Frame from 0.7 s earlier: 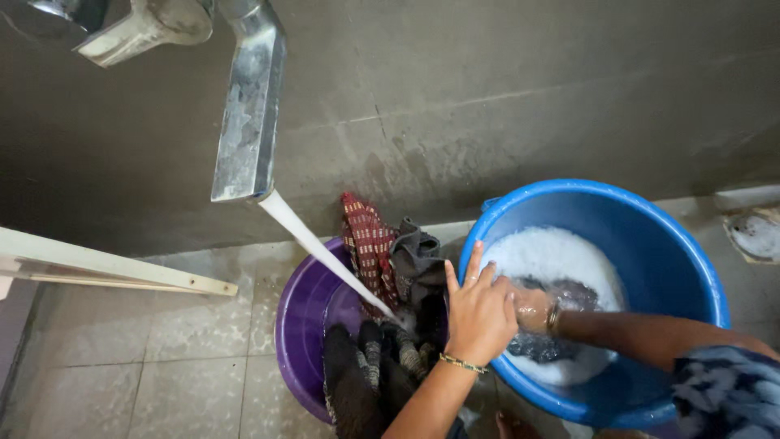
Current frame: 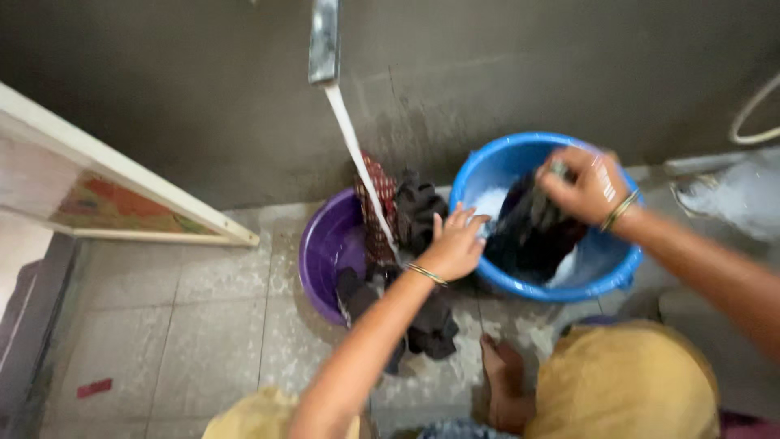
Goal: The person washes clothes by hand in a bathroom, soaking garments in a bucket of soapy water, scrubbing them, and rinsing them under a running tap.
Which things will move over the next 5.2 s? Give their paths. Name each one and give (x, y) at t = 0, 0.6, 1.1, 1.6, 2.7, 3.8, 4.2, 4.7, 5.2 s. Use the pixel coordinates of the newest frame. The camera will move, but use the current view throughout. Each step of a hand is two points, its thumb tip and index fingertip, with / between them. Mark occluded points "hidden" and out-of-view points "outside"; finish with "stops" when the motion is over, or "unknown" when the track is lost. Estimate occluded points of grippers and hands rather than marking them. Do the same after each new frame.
green and maroon mottled cloth: (536, 229) (579, 156) hidden hidden (379, 268) (325, 234) (324, 227) stops
black cloth: (433, 323) (433, 323) (433, 323) (433, 323) (433, 323) (433, 323) (433, 323) (427, 321) (410, 280)
left hand: (482, 242)/(486, 218) (319, 256)/(317, 235) (325, 259)/(321, 235) (298, 266)/(291, 241) (268, 327)/(253, 291) (281, 302)/(256, 266) (296, 299)/(274, 263) (360, 289)/(348, 245) (403, 251)/(366, 180)
right hand: (546, 178)/(548, 170) (623, 91)/(624, 82) unknown

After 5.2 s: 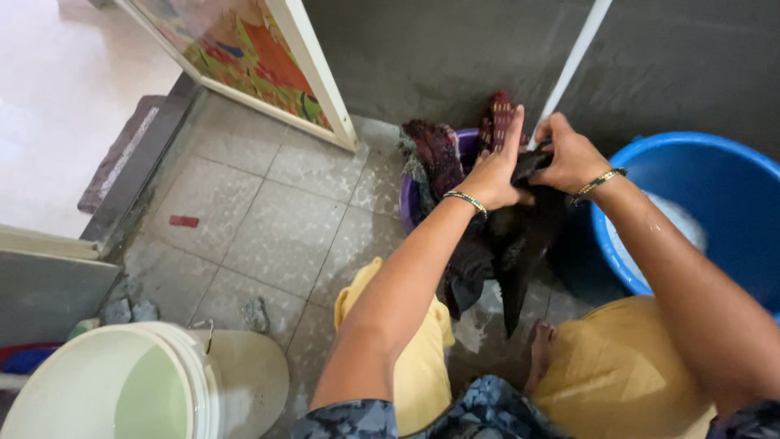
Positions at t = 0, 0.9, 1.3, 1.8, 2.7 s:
black cloth: (526, 232) (530, 196) (560, 196) (553, 194) (541, 249)
blue plastic bucket: (689, 219) (689, 219) (689, 219) (689, 219) (619, 221)
left hand: (524, 202)/(518, 113) (553, 139)/(549, 108) (563, 114)/(566, 95) (572, 150)/(562, 114) (586, 183)/(580, 172)
right hand: (533, 180)/(540, 141) (564, 168)/(566, 161) (603, 135)/(602, 126) (576, 150)/(593, 133) (618, 308)/(632, 297)

